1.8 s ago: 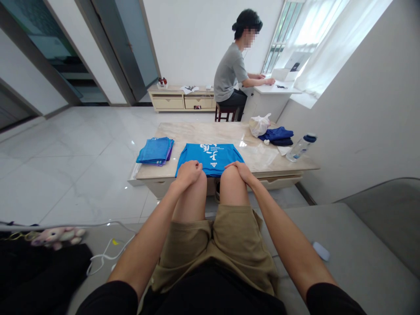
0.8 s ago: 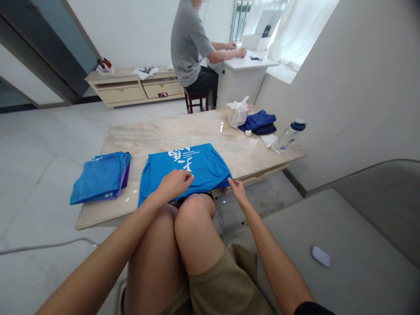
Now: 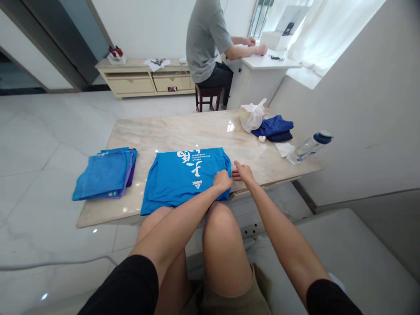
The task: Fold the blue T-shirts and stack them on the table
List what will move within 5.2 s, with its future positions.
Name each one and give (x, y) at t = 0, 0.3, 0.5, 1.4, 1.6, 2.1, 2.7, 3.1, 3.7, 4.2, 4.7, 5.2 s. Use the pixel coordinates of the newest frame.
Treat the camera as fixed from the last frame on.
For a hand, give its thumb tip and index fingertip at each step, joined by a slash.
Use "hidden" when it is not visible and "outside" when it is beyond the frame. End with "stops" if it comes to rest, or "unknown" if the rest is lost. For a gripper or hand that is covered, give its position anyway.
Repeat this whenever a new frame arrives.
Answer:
bright blue T-shirt with white calligraphy: (188, 178) (186, 178) (178, 179) (170, 183) (170, 182) (170, 184) (168, 171) (171, 163) (185, 182) (186, 182) (241, 168) (260, 166)
left hand: (230, 180)/(229, 178) (223, 179)/(223, 181) (207, 176)/(204, 179) (155, 187)/(150, 194) (156, 188)/(150, 194) (155, 179)/(152, 180) (150, 161)/(144, 167) (140, 152)/(131, 162) (169, 181)/(162, 183) (168, 175)/(166, 179) (201, 167)/(196, 167) (211, 172)/(206, 172)
right hand: (233, 163)/(234, 170) (215, 156)/(219, 158) unknown

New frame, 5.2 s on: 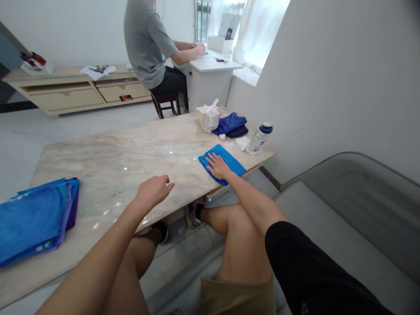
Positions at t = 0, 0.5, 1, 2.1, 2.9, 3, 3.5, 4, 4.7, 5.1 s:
blue Yantai Marathon T-shirt: (30, 219) (30, 219) (30, 219) (30, 219) (25, 220) (17, 224) (113, 167) (135, 166) (133, 182) (138, 173)
left hand: (173, 184)/(168, 185) (171, 182)/(168, 183) (144, 190)/(149, 189) (82, 214)/(84, 210) (57, 218)/(55, 219) (47, 213)/(46, 214) (53, 170)/(66, 162) (121, 168)/(112, 160) (86, 162)/(96, 171) unknown
right hand: (207, 167)/(205, 158) (206, 167)/(205, 157) (155, 176)/(160, 177) (126, 198)/(129, 194) (151, 191)/(153, 189) (153, 192)/(155, 190) (137, 176)/(130, 159) (149, 163)/(130, 156) (138, 149)/(138, 153) (199, 138)/(199, 137)

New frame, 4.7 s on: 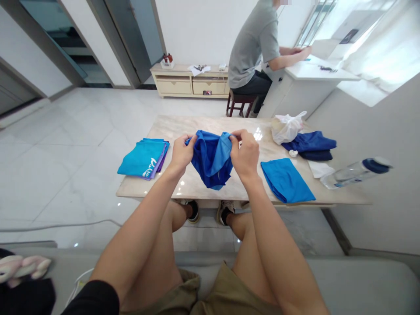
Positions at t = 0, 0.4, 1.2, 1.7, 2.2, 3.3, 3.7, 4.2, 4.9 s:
blue Yantai Marathon T-shirt: (212, 158) (211, 154) (220, 178) (230, 169) (209, 173) (216, 166) (217, 169) (225, 179) (210, 171)
right hand: (234, 136)/(230, 138) (279, 145)/(278, 144) (238, 144)/(241, 148) (269, 143)/(272, 146) (239, 157)/(242, 149) (226, 149)/(224, 148) (231, 143)/(229, 145) (232, 141)/(233, 148) (243, 145)/(243, 143)

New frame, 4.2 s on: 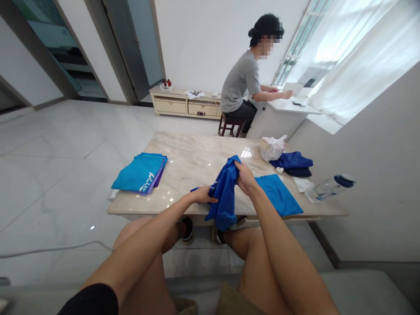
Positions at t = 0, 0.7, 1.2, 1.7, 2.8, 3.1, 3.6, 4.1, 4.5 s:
blue Yantai Marathon T-shirt: (224, 192) (212, 185) (207, 200) (220, 181) (200, 195) (202, 195) (211, 191) (203, 188) (204, 191)
left hand: (218, 201)/(216, 194) (188, 152)/(190, 148) (207, 170)/(215, 166) (202, 157)/(200, 159) (188, 150)/(187, 150) (181, 147)/(181, 147) (186, 166)/(185, 168) (163, 153)/(164, 154) (168, 161)/(172, 160)
right hand: (231, 158)/(232, 164) (240, 161)/(239, 159) (208, 180)/(208, 178) (230, 158)/(232, 162) (215, 199)/(212, 198) (214, 193)/(219, 199) (248, 160)/(244, 157) (250, 159)/(246, 156) (249, 167)/(244, 160)

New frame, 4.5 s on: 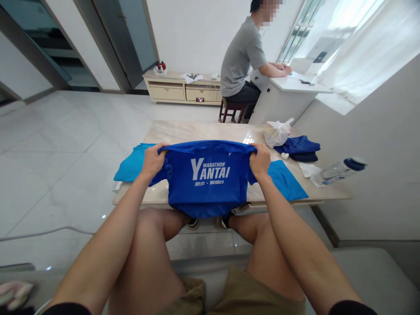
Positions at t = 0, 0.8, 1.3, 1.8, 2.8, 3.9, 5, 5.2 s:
blue Yantai Marathon T-shirt: (207, 180) (217, 180) (213, 186) (224, 203) (213, 189) (211, 174) (212, 172) (212, 170)
left hand: (168, 151)/(173, 149) (116, 143)/(126, 139) outside (39, 174)/(56, 159) (191, 185)/(189, 174) (193, 146)/(191, 141) (194, 179)/(192, 173) (194, 179)/(194, 169)
right hand: (254, 154)/(247, 147) (322, 128)/(318, 133) outside (379, 160)/(359, 152) (232, 182)/(234, 174) (225, 148)/(229, 143) (229, 180)/(231, 174) (226, 181)/(230, 171)

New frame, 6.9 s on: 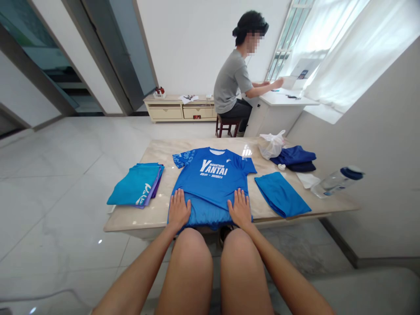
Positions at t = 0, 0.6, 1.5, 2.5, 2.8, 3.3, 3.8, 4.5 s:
blue Yantai Marathon T-shirt: (211, 184) (210, 166) (209, 176) (211, 181) (212, 178) (211, 185) (211, 193) (209, 197)
left hand: (188, 199)/(181, 188) (190, 171)/(184, 165) (190, 190)/(183, 182) (196, 180)/(194, 173) (197, 179)/(195, 171) (190, 204)/(188, 192) (188, 213)/(187, 200) (194, 203)/(193, 193)
right hand: (229, 200)/(235, 190) (220, 165)/(222, 159) (227, 185)/(230, 176) (225, 178)/(227, 170) (227, 174)/(229, 168) (230, 200)/(232, 189) (232, 213)/(234, 200) (232, 200)/(232, 190)

